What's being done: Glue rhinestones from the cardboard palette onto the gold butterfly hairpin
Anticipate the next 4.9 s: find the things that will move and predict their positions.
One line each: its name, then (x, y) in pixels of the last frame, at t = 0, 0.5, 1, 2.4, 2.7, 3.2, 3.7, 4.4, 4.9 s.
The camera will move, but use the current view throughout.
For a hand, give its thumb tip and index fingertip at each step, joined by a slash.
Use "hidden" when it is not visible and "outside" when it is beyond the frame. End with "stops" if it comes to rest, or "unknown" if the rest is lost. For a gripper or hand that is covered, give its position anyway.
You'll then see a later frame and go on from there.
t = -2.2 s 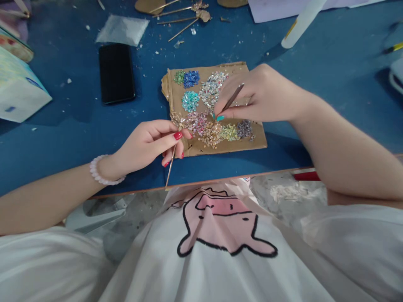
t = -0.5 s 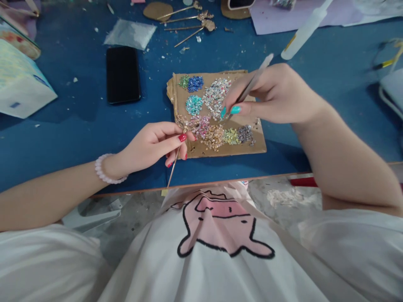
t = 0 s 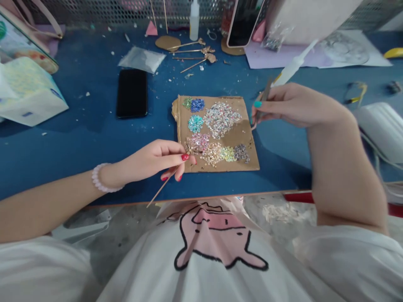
gold butterfly hairpin: (174, 172) (177, 162) (174, 150) stops
metal tweezers: (263, 101) (267, 107) (262, 121) (213, 69) (213, 69) (213, 70) (213, 68) (213, 66) (199, 87)
left hand: (189, 159)/(191, 167) (193, 148)/(193, 158) (190, 134)/(182, 146) (184, 135)/(184, 154) (185, 136)/(186, 154) (186, 132)/(189, 151) (186, 134)/(189, 151) (186, 133)/(190, 151) (186, 138)/(189, 150)
right hand: (249, 105)/(250, 113) (259, 110)/(255, 118) (254, 123)/(249, 132) (206, 73)/(203, 78) (207, 73)/(206, 78) (206, 73)/(206, 80) (204, 72)/(206, 81) (206, 70)/(205, 75) (192, 90)/(189, 94)

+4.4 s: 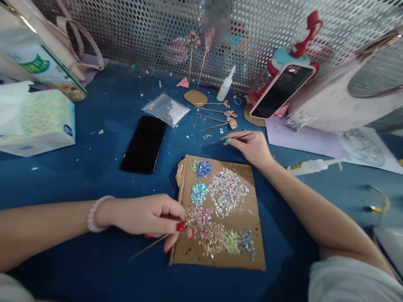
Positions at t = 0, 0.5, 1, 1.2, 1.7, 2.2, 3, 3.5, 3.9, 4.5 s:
gold butterfly hairpin: (165, 236) (165, 236) (165, 236) (166, 236) (165, 237) (170, 213) (168, 206) (167, 200) (168, 200) (166, 202)
metal tweezers: (234, 138) (215, 161) (247, 258) (242, 246) hidden hidden (243, 185) (247, 182) stops
cardboard palette with rhinestones: (218, 211) (218, 211) (217, 209) (216, 211) (214, 196) (202, 165) (203, 165) stops
left hand: (188, 228)/(186, 243) (186, 228)/(186, 242) (185, 228)/(181, 241) (185, 227)/(179, 241) (184, 226)/(179, 243) (183, 197)/(187, 207) (178, 190)/(177, 200) (176, 188)/(181, 193) (175, 188)/(184, 191) (173, 189)/(178, 194)
right hand: (225, 140)/(223, 141) (207, 163)/(202, 163) (233, 262)/(239, 257) (227, 257)/(237, 249) (222, 246)/(232, 236) (218, 204)/(227, 201) (232, 199)/(237, 199) (229, 199)/(241, 194) (233, 200)/(242, 197) unknown

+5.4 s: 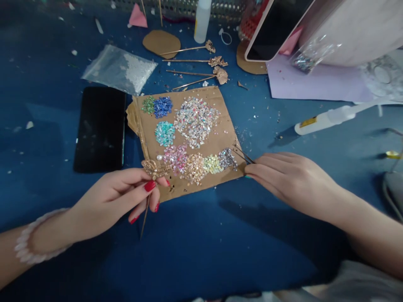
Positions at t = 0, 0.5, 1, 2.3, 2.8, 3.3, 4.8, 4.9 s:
gold butterfly hairpin: (149, 199) (148, 200) (148, 200) (147, 203) (147, 204) (147, 204) (161, 199) (166, 192)
metal tweezers: (250, 161) (247, 162) (250, 159) (257, 154) (274, 130) (265, 136) (256, 140) (257, 137)
cardboard palette with rhinestones: (187, 143) (187, 143) (187, 143) (187, 143) (187, 143) (187, 143) (195, 143) (197, 140)
left hand: (151, 184)/(165, 183) (151, 184)/(160, 195) (148, 186)/(163, 190) (148, 186)/(158, 196) (149, 188)/(150, 208) (150, 187)/(151, 208) (166, 176)/(171, 183) (173, 168)/(177, 175)
right hand: (255, 173)/(249, 176) (255, 172)/(249, 177) (257, 173)/(253, 176) (264, 168)/(260, 174) (272, 142)/(266, 144) (262, 148)/(260, 154) (241, 172)/(248, 158) (242, 170)/(250, 156)

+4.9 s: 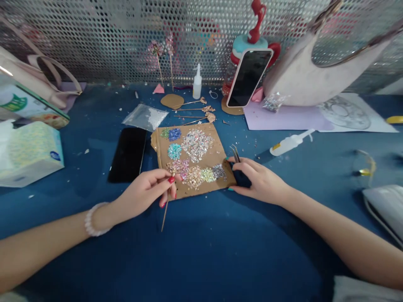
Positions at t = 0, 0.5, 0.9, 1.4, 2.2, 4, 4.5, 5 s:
gold butterfly hairpin: (168, 197) (189, 191) (177, 197) (184, 202) (190, 200) (195, 202) (189, 210) (188, 209)
metal tweezers: (237, 158) (247, 149) (246, 152) (231, 196) (189, 240) hidden hidden (197, 198)
cardboard palette with rhinestones: (193, 160) (207, 153) (207, 153) (203, 149) stops
left hand: (174, 179)/(177, 186) (195, 173)/(198, 180) (180, 184)/(183, 189) (186, 192)/(190, 194) (183, 185)/(188, 190) (179, 250)/(200, 240) (176, 264)/(196, 260) (178, 253)/(194, 262)
right hand: (230, 184)/(234, 173) (235, 181)/(240, 162) (233, 182)/(237, 163) (223, 201)/(220, 202) (193, 244)/(192, 228) unknown

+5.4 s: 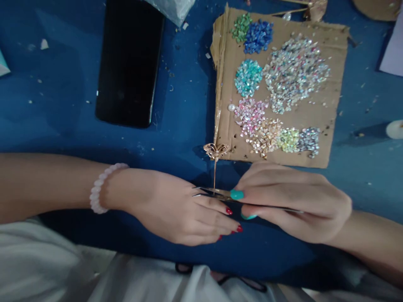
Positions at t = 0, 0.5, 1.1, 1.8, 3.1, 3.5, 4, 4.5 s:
gold butterfly hairpin: (215, 178) (216, 177) (216, 177) (216, 178) (219, 178) (223, 181) (224, 184) (223, 185)
metal tweezers: (242, 200) (235, 197) (231, 194) (250, 179) hidden (277, 162) (273, 170) (274, 172)
left hand: (209, 237)/(213, 246) (212, 238)/(220, 235) (213, 239)/(217, 240) (200, 240)/(214, 237) (211, 211)/(211, 209) (219, 186)/(225, 185) (221, 176)/(226, 180) (220, 175)/(220, 182)
right hand: (243, 212)/(238, 207) (238, 207)/(227, 201) (237, 199)/(227, 194) (258, 192)/(239, 184) (277, 199)/(247, 179) (287, 200)/(274, 173) (283, 214)/(249, 179) (280, 215)/(250, 179)

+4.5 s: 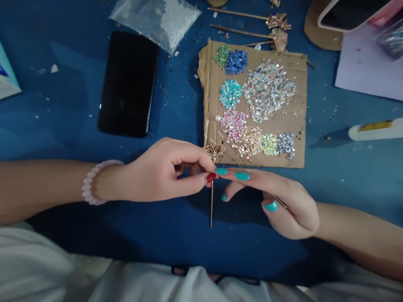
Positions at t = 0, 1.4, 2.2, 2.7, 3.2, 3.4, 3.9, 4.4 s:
metal tweezers: (251, 170) (281, 158) (285, 154) (271, 169) (244, 183) (244, 184) (245, 179) (248, 181)
left hand: (210, 177)/(209, 183) (203, 170)/(206, 177) (201, 160)/(204, 169) (201, 153)/(201, 159) (202, 153)/(203, 159) stops
right hand: (260, 208)/(230, 177) (280, 198)/(287, 156) (279, 198)/(288, 153) (283, 206)/(254, 176) (264, 221)/(228, 199) (264, 222)/(229, 198) (263, 216)/(230, 194) (265, 218)/(230, 194)

